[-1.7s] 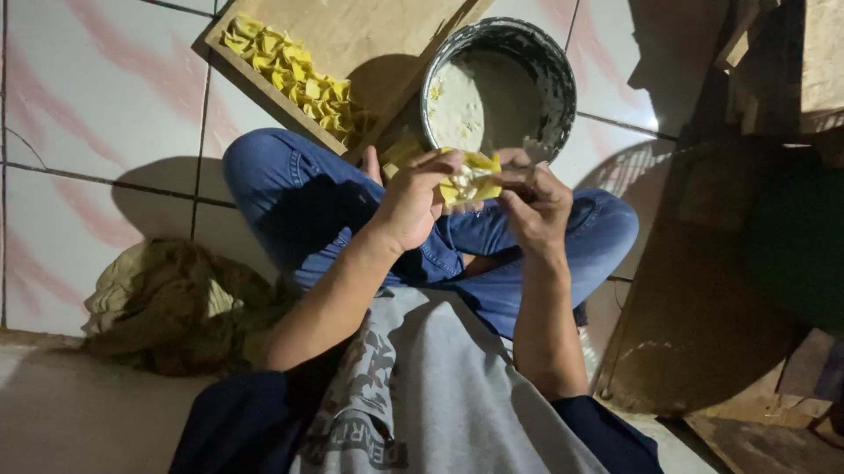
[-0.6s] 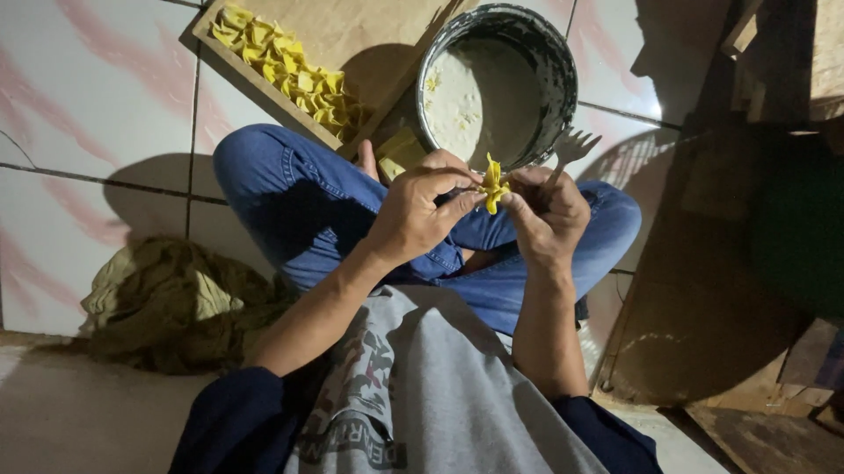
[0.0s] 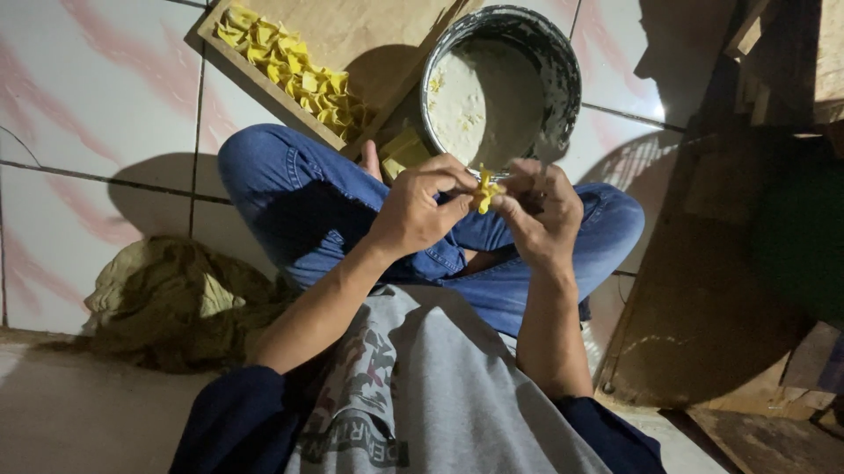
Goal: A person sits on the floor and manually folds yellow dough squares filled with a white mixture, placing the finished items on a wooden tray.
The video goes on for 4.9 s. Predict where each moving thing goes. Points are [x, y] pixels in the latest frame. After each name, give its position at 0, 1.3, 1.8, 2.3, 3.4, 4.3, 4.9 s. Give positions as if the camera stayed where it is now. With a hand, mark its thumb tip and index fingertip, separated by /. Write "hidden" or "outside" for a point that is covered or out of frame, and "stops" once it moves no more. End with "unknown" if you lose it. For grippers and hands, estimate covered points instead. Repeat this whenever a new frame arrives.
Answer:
metal fork: [534, 169] [479, 131] [462, 119] [521, 129] [542, 161] stops
yellow dough wrapper: [485, 192] [437, 163] [420, 163] [374, 77] hidden [358, 86] hidden
left hand: [474, 193]/[480, 190] [436, 172]/[441, 144] [434, 187]/[442, 138] [362, 86]/[384, 81] [362, 106]/[369, 98] [350, 84]/[362, 87] [362, 101]/[374, 100]
right hand: [484, 197]/[513, 162] [455, 169]/[449, 158] [441, 159]/[439, 153] [499, 161]/[495, 152] [521, 188]/[515, 178] stops

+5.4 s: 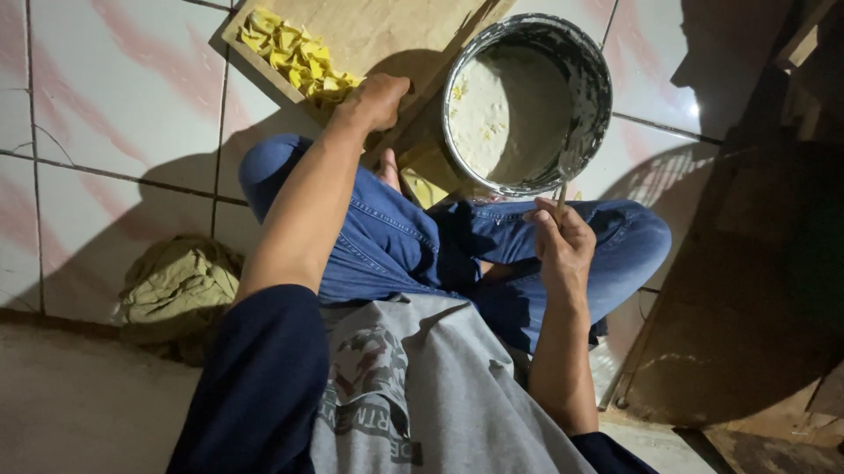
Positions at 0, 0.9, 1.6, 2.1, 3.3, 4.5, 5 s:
metal fork: [564, 182] [559, 176] [466, 159] [513, 157] [502, 178] [514, 160] [517, 175]
yellow dough wrapper: hidden [422, 152] [423, 159] [446, 142] [448, 136] [461, 138] [470, 161]
left hand: [385, 107]/[397, 105] [441, 179]/[443, 181] [399, 153]/[408, 147] [427, 114]/[435, 122] [441, 113]/[447, 129] [434, 110]/[444, 112] [460, 138]/[455, 133]
right hand: [541, 211]/[538, 200] [534, 209]/[531, 196] [453, 194]/[446, 187] [540, 178]/[543, 186] [516, 188]/[523, 194] [547, 197]/[536, 184] [549, 186]/[536, 176]

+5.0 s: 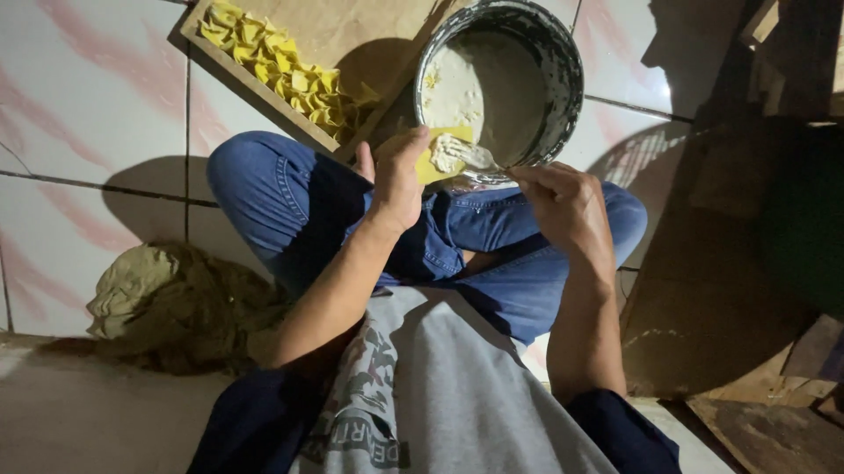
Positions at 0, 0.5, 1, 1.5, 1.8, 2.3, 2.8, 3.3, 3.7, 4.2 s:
metal fork: [491, 166] [455, 172] [475, 138] [461, 116] [483, 148] [462, 165] [488, 136] [453, 108] [488, 137] [468, 163]
yellow dough wrapper: [444, 154] [436, 134] [396, 117] [400, 124] [410, 114] [417, 122] [402, 125] [412, 140] stops
left hand: [432, 131]/[428, 126] [421, 109]/[428, 107] [366, 95]/[378, 96] [373, 103]/[383, 104] [380, 98]/[394, 97] [390, 103]/[388, 118] [374, 104]/[386, 110] [387, 116]/[389, 128] [380, 112]/[391, 119] [388, 109]/[390, 119]
right hand: [523, 176]/[509, 167] [481, 196]/[468, 182] [491, 158]/[500, 160] [483, 129]/[471, 122] [492, 158]/[494, 166] [493, 182]/[482, 173] [510, 160]/[506, 159] [468, 121]/[462, 119] [513, 146]/[506, 156] [501, 178]/[492, 174]

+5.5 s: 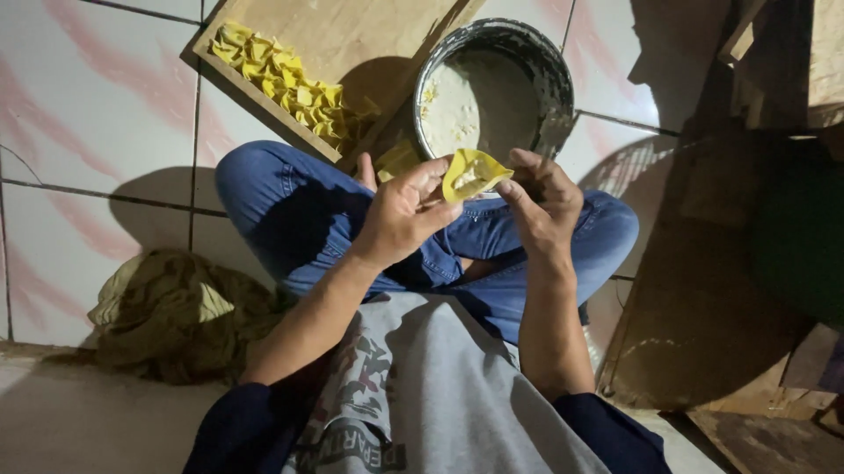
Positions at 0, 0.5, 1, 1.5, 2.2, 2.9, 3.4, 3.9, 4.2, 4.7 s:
metal fork: [551, 145] [531, 195] [539, 203] [513, 150] [518, 157] [551, 166] [554, 165] [534, 176] [511, 172] [465, 104]
yellow dough wrapper: [472, 175] [485, 192] [479, 204] [476, 182] [429, 162] hidden hidden hidden hidden hidden
yellow dough wrapper: hidden hidden hidden hidden hidden [404, 182] [404, 182] [401, 153] [410, 158] [427, 151]
left hand: [457, 166]/[466, 161] [474, 189]/[477, 185] [475, 199]/[474, 201] [456, 190]/[458, 167] [418, 161]/[432, 161] [346, 93]/[350, 90] [400, 160]/[396, 158] [420, 177]/[415, 181] [382, 151]/[387, 149] [424, 142]/[428, 139]
right hand: [501, 182]/[516, 155] [489, 198]/[499, 198] [478, 205]/[494, 187] [488, 189]/[488, 197] [495, 197]/[490, 185] [522, 205]/[517, 190] [521, 202]/[519, 190] [510, 204]/[506, 192] [516, 187]/[511, 174] [486, 127]/[486, 132]

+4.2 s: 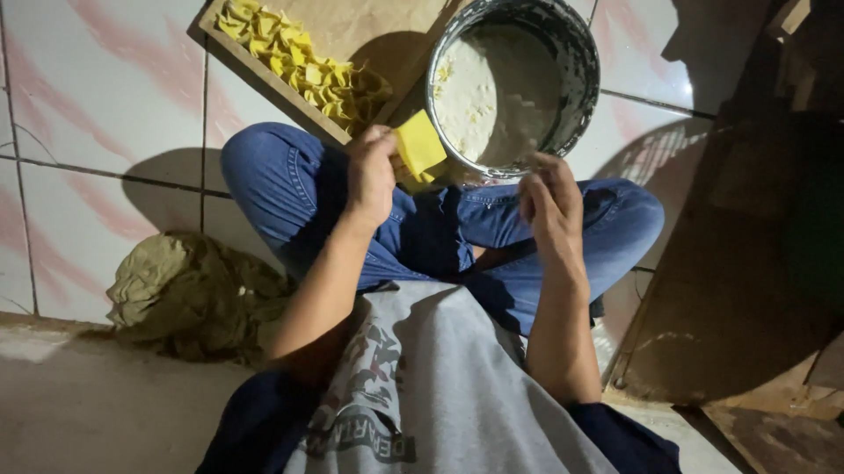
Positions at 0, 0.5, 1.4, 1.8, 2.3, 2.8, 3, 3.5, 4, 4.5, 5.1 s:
metal fork: [527, 158] [481, 83] [472, 121] [490, 120] [509, 128] [480, 131] [492, 115] [479, 127] [467, 116] [518, 129] [480, 150]
yellow dough wrapper: [419, 144] [437, 136] [423, 131] [423, 135] [420, 127] [425, 132] [424, 130] [425, 130] [425, 127] [421, 127] [452, 119]
left hand: [392, 134]/[398, 132] [436, 125]/[441, 122] [415, 123]/[420, 120] [416, 125]/[418, 123] [405, 104]/[416, 103] [404, 111]/[415, 109] [403, 111]/[414, 110] [407, 108]/[415, 110] [406, 109]/[417, 113] [405, 109]/[416, 109] [427, 96]/[442, 95]
right hand: [533, 174]/[527, 160] [503, 109]/[503, 113] [487, 137]/[482, 136] [507, 133]/[494, 128] [534, 158]/[524, 145] [498, 138]/[505, 141] [520, 136]/[521, 139] [505, 138]/[505, 139] [491, 131]/[490, 134] [544, 139]/[534, 127] [497, 177]/[495, 163]

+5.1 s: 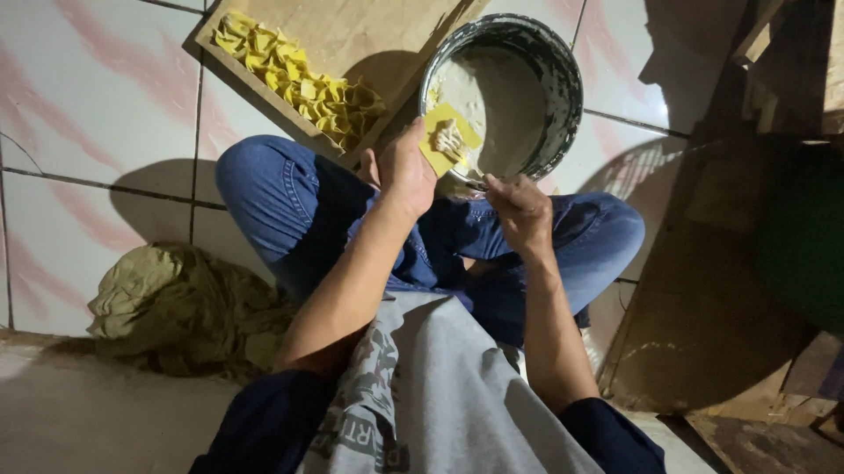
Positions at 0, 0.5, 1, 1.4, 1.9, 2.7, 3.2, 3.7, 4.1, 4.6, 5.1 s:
metal fork: [472, 167] [497, 156] [510, 153] [476, 119] [492, 162] [494, 166] [505, 170] [485, 179] [457, 186] [545, 159] [560, 170]
yellow dough wrapper: [447, 138] [444, 141] [441, 141] [435, 144] [444, 156] [446, 165] [427, 146] [431, 143] [439, 147] [455, 158] [488, 193]
left hand: [421, 115]/[435, 114] [428, 109]/[438, 110] [417, 115]/[432, 116] [412, 120]/[429, 117] [426, 131]/[436, 128] [440, 132]/[444, 150] [407, 112]/[416, 130] [418, 110]/[385, 130] [419, 124]/[419, 118] [428, 141]/[379, 142] [487, 195]/[490, 182]
right hand: [488, 193]/[487, 180] [521, 182]/[515, 171] [529, 184]/[523, 172] [497, 136]/[500, 136] [549, 171]/[535, 177] [521, 176]/[514, 166] [540, 188]/[530, 177] [523, 200]/[508, 190] [481, 209]/[473, 198] [508, 197]/[521, 179] [504, 196]/[516, 186]

